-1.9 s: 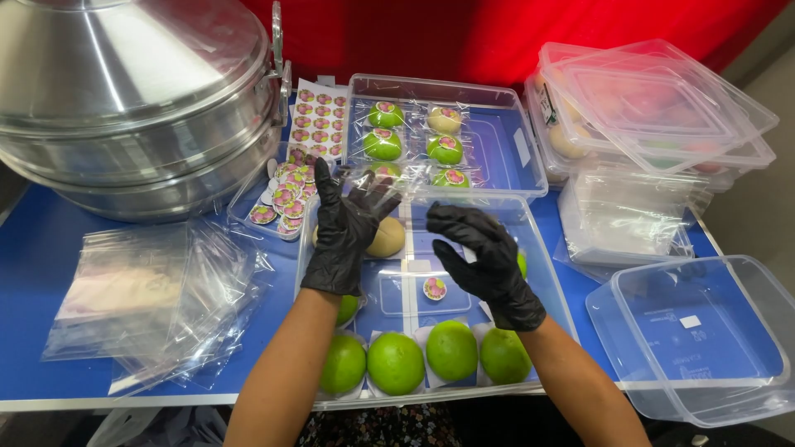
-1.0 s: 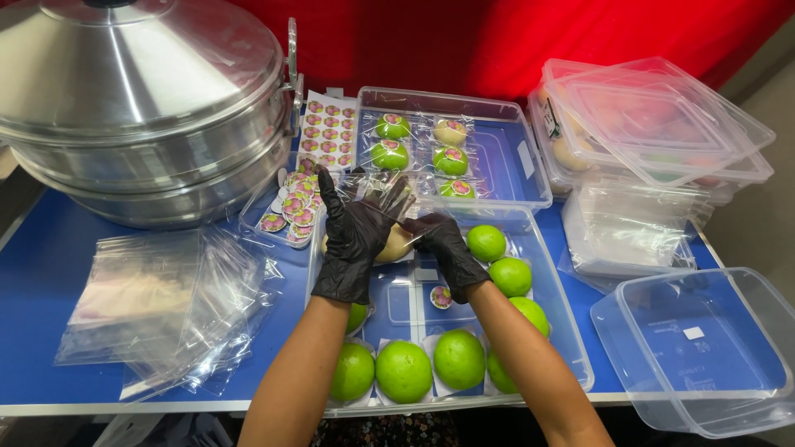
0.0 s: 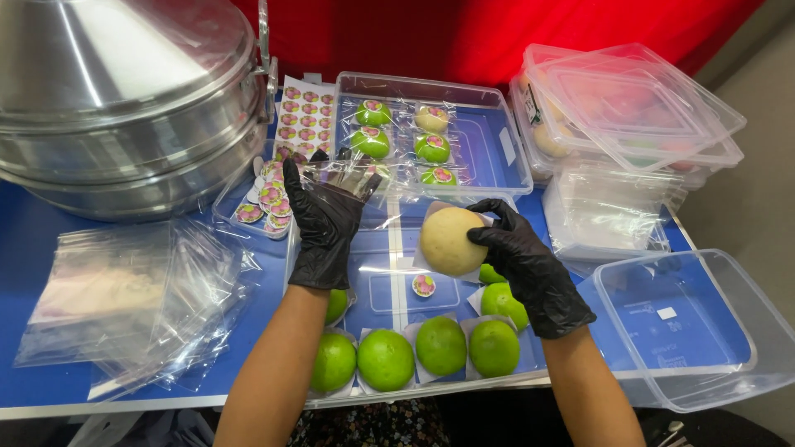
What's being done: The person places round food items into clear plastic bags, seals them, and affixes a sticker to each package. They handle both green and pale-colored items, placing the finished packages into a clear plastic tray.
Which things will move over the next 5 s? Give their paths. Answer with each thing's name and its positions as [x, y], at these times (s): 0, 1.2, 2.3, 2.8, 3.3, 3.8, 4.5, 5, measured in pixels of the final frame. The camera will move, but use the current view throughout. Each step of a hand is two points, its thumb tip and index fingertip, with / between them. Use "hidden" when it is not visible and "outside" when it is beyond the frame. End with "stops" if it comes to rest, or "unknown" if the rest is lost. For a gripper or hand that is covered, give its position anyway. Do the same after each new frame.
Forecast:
pale round bun: [452, 241] [438, 208] [430, 222] [426, 235] [427, 233] [421, 237] [421, 234] [389, 195]
clear plastic bag: [350, 181] [394, 197] [438, 209] [453, 224] [453, 228] [453, 227] [450, 224] [401, 163]
left hand: [315, 160]/[340, 143] [344, 169]/[358, 157] [429, 213]/[416, 184] [391, 243]/[405, 208] [423, 196]/[425, 198] [422, 208]/[423, 212] [435, 230]/[424, 207] [391, 184]/[376, 169]
right hand: [460, 231]/[468, 206] [462, 197]/[462, 192] [435, 217]/[457, 193] [445, 227]/[461, 220] [447, 241]/[455, 197] [489, 223]/[480, 219] [483, 226]/[490, 195] [481, 189]/[494, 186]

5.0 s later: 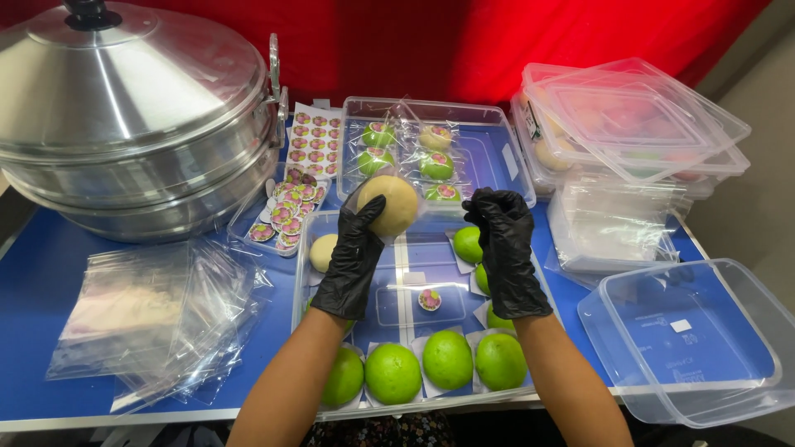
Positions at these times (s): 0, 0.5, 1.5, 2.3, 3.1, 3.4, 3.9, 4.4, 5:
pale round bun: [386, 205] [392, 207] [386, 201] [411, 229] [421, 249] [420, 248] [420, 249] [423, 247] [381, 198]
clear plastic bag: [396, 174] [402, 172] [393, 169] [420, 203] [449, 236] [448, 236] [449, 236] [452, 235] [390, 165]
round pink sticker: [430, 299] [430, 299] [429, 297] [499, 172] [436, 243] [431, 243] [425, 246] [423, 247] [374, 204]
left hand: [386, 193]/[374, 181] [389, 195]/[376, 181] [372, 195]/[367, 184] [411, 216]/[411, 193] [429, 233]/[426, 226] [428, 231]/[424, 224] [426, 232]/[425, 224] [427, 233]/[424, 223] [389, 215]/[372, 180]
right hand: [476, 197]/[488, 194] [461, 186]/[482, 181] [429, 311]/[432, 285] [501, 177]/[511, 163] [452, 223]/[454, 208] [460, 229]/[449, 216] [475, 215]/[453, 216] [456, 218]/[448, 214] [450, 197]/[456, 189]

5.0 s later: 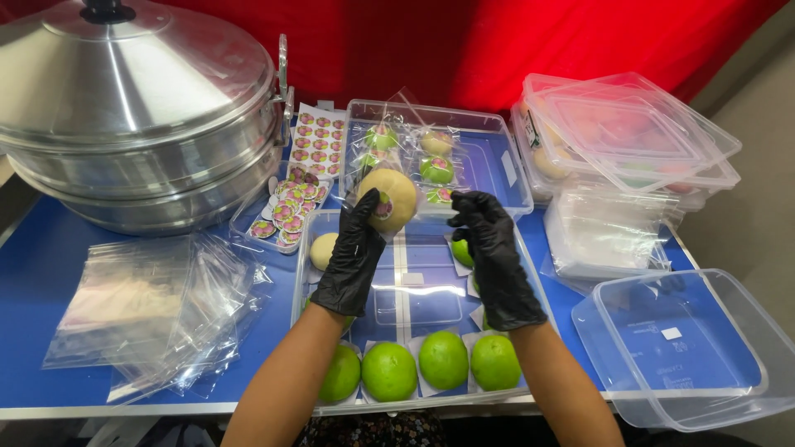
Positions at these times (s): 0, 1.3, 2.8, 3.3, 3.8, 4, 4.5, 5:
pale round bun: [386, 200] [427, 216] [420, 226] [410, 229] [418, 235] [416, 236] [430, 236] [418, 232]
clear plastic bag: [396, 168] [430, 199] [421, 209] [413, 219] [418, 227] stops
round pink sticker: [381, 205] [428, 229] [423, 242] [421, 243] [420, 245] [418, 247] [434, 243] [423, 239]
left hand: [394, 218]/[378, 182] [382, 198]/[387, 191] [385, 190]/[374, 194] [382, 205]/[375, 228] [377, 190]/[369, 188] [375, 192]/[370, 191] [351, 183]/[352, 179] [389, 220]/[389, 216]
right hand: [455, 201]/[460, 193] [483, 190]/[488, 185] [462, 208]/[477, 184] [476, 210]/[488, 186] [478, 198]/[477, 203] [473, 212]/[478, 176] [436, 233]/[453, 183] [449, 220]/[477, 175]

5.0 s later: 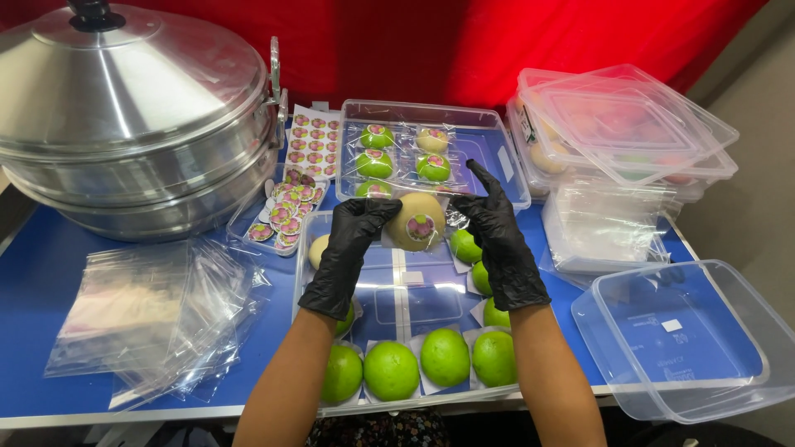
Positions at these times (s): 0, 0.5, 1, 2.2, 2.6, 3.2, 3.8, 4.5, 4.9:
pale round bun: [416, 221] [424, 218] [421, 230] [518, 189] [528, 187] [495, 195] [494, 206] [491, 199] [487, 201]
clear plastic bag: [419, 217] [429, 216] [424, 226] [522, 187] [529, 184] [495, 193] [493, 203] [491, 197] [486, 199]
round pink sticker: [421, 227] [409, 221] [418, 237] [495, 204] [498, 215] hidden hidden hidden hidden
left hand: [387, 210]/[387, 206] [372, 208]/[373, 202] [373, 203]/[372, 200] [467, 254]/[470, 232] [466, 254]/[469, 234] [467, 244]/[467, 224] [466, 253]/[464, 222] [476, 242]/[470, 220] [480, 239]/[480, 203]
right hand: [446, 208]/[473, 162] [455, 224]/[488, 165] [429, 236]/[466, 162] [505, 191]/[527, 172] [504, 201]/[528, 168] [470, 197]/[477, 188] [462, 224]/[470, 207] [463, 221]/[452, 206] [470, 209]/[469, 176]

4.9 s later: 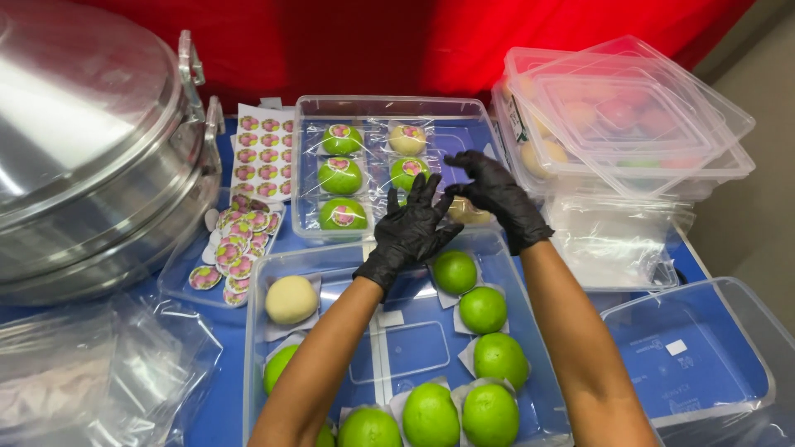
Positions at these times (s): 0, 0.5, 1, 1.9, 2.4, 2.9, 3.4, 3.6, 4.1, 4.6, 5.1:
clear plastic bag: hidden hidden [102, 296] [80, 310] [71, 309] [67, 259] [377, 195] [392, 221] [398, 247] [392, 252] [390, 244]
left hand: [457, 230]/[455, 189] [366, 302]/[378, 269] [190, 284]/[154, 262] [107, 286]/[57, 298] [93, 270]/[43, 279] [9, 263]/outside [340, 187]/[343, 181] [365, 211]/[368, 202] [381, 235]/[385, 225] [392, 249]/[398, 237] [391, 246]/[393, 218]
right hand: [445, 195]/[441, 158] [411, 277]/[401, 230] [373, 304]/[360, 281] [390, 305]/[366, 282] [388, 308]/[367, 286] [384, 314]/[365, 290] [401, 209]/[414, 162] [414, 217]/[427, 183] [410, 239]/[414, 224] [403, 243]/[400, 232] [391, 244]/[406, 216]

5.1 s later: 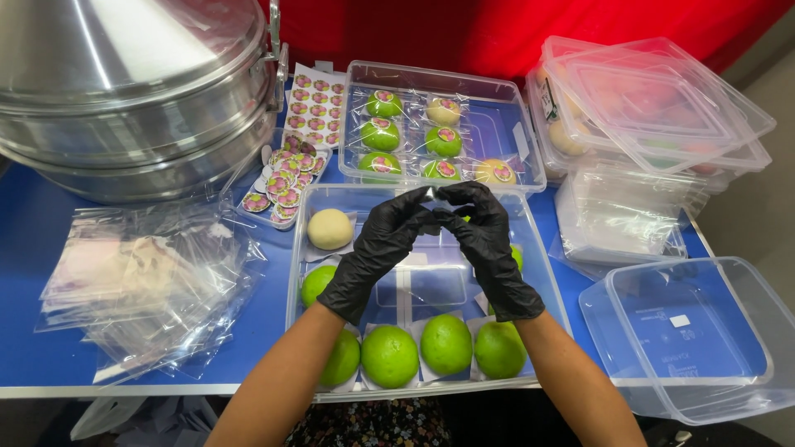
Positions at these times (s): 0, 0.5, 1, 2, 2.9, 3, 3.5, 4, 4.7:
clear plastic bag: [431, 211] [433, 205] [435, 209] [440, 204] [443, 196] [445, 197] [437, 210] [439, 213] [438, 220]
left hand: [432, 213]/[437, 187] [414, 192]/[410, 185] [421, 207]/[412, 189] [399, 196]/[402, 186] [410, 186]/[400, 170] [416, 187]/[405, 173] [435, 203]/[428, 187] [423, 206]/[426, 203] [437, 214]/[429, 207]
right hand: [432, 212]/[449, 186] [455, 210]/[457, 190] [455, 208]/[460, 185] [475, 185]/[486, 171] [476, 184]/[488, 171] [481, 182]/[495, 168] [447, 205]/[459, 180] [457, 198]/[460, 180] [449, 202]/[453, 183]

